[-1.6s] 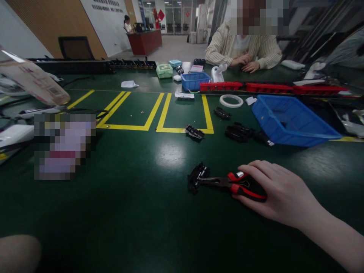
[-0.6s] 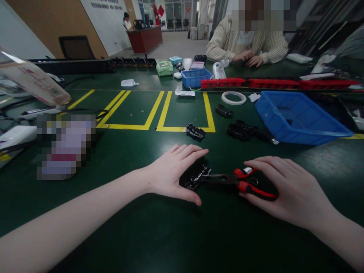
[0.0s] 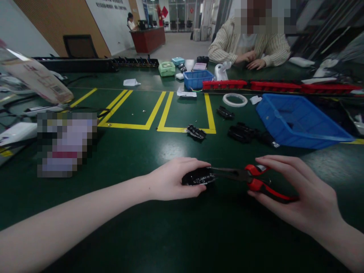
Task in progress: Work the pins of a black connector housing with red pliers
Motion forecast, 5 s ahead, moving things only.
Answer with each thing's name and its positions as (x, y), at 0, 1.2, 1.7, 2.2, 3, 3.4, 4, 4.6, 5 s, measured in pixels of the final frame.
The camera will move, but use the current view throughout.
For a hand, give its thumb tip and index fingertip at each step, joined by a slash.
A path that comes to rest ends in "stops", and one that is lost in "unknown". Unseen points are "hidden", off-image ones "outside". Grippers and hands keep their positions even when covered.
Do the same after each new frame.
red and black needle-nose pliers: (249, 177) (246, 195) (246, 194) (244, 191) stops
black connector housing: (199, 178) (204, 190) (205, 191) (207, 190) (204, 192) (203, 183) stops
left hand: (204, 189)/(215, 168) (207, 206)/(217, 184) (208, 209)/(215, 186) (208, 209)/(215, 186) (211, 214)/(203, 189) (212, 204)/(193, 184) (213, 206)/(194, 185) (213, 204)/(195, 184) (214, 208)/(196, 185)
right hand: (255, 184)/(257, 161) (253, 201)/(251, 181) (253, 201)/(251, 178) (250, 204)/(248, 177) (246, 202)/(244, 179) (246, 200)/(245, 177) (245, 200)/(246, 176) (242, 202)/(245, 178) (245, 201)/(248, 177)

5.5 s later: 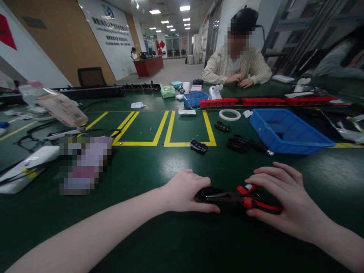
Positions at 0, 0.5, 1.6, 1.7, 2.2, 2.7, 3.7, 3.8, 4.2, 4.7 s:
red and black needle-nose pliers: (243, 198) (244, 196) (241, 197) (242, 196) (243, 188) (241, 192) stops
left hand: (221, 216)/(204, 196) (220, 214)/(204, 196) (220, 214)/(206, 195) (220, 214)/(205, 195) (219, 209)/(210, 189) (220, 212)/(211, 190) (219, 211)/(215, 189) (219, 210)/(215, 189) (219, 208)/(214, 188) (218, 210)/(216, 190)
right hand: (248, 207)/(246, 183) (249, 206)/(247, 181) (248, 201)/(240, 178) (250, 197)/(242, 178) (251, 191)/(246, 172) (247, 195)/(244, 175) (245, 199)/(243, 177) stops

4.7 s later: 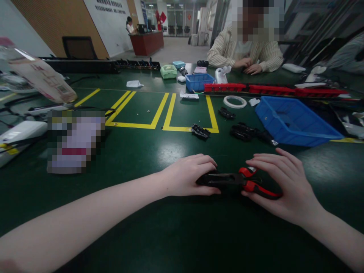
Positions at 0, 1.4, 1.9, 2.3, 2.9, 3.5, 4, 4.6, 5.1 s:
left hand: (219, 196)/(217, 176) (221, 204)/(204, 182) (220, 205)/(204, 183) (221, 204)/(204, 182) (221, 204)/(205, 182) (221, 201)/(206, 181) stops
right hand: (244, 187)/(248, 165) (246, 197)/(244, 177) (247, 196)/(246, 176) (252, 194)/(249, 174) (248, 196)/(246, 176) (250, 198)/(246, 177) (249, 199)/(247, 178) (248, 195)/(244, 177) (245, 191)/(241, 174)

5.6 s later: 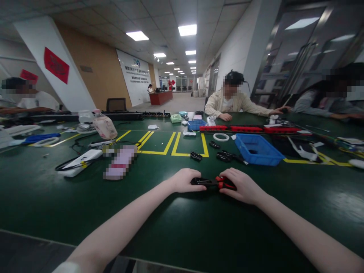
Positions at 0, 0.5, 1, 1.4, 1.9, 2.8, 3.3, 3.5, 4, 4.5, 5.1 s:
red and black needle-nose pliers: (218, 183) (220, 176) (221, 175) (217, 177) (218, 180) (220, 175) (221, 180) stops
black connector housing: (199, 182) (197, 182) (197, 183) (198, 183) (198, 184) (197, 179) (195, 176) stops
left hand: (206, 190)/(196, 184) (202, 190)/(194, 184) (203, 191)/(194, 185) (204, 191)/(194, 185) (203, 191)/(195, 185) (203, 185)/(195, 181) (201, 182)/(191, 179) stops
right hand: (220, 189)/(219, 179) (222, 183)/(222, 167) (223, 180)/(223, 169) (226, 182)/(218, 175) (226, 194)/(223, 169) (225, 183)/(227, 174) (226, 189)/(224, 174) stops

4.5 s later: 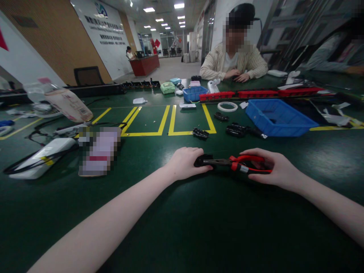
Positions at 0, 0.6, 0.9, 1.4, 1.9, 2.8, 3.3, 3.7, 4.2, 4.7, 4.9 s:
red and black needle-nose pliers: (236, 163) (236, 162) (236, 162) (235, 168) (239, 168) (237, 169) (237, 167) (236, 168) (238, 168) (236, 173) (236, 172)
black connector housing: (204, 161) (204, 160) (204, 160) (204, 161) (204, 162) (205, 163) (205, 163) (205, 164) (207, 164) (206, 169) (206, 169)
left hand: (213, 168)/(200, 163) (213, 168)/(200, 163) (214, 168)/(200, 164) (214, 170)/(200, 163) (213, 170)/(200, 163) (213, 174)/(204, 164) (214, 174)/(203, 164) (214, 175)/(203, 164) (214, 175)/(204, 165) (212, 182)/(206, 168) (212, 182)/(206, 168)
right hand: (246, 175)/(240, 155) (246, 174)/(240, 155) (246, 173)/(239, 156) (244, 188)/(234, 163) (249, 181)/(241, 162) (246, 182)/(238, 161) (247, 181)/(239, 160) (245, 182)/(238, 161) (249, 180)/(239, 161) (247, 185)/(237, 165) (247, 185)/(237, 165)

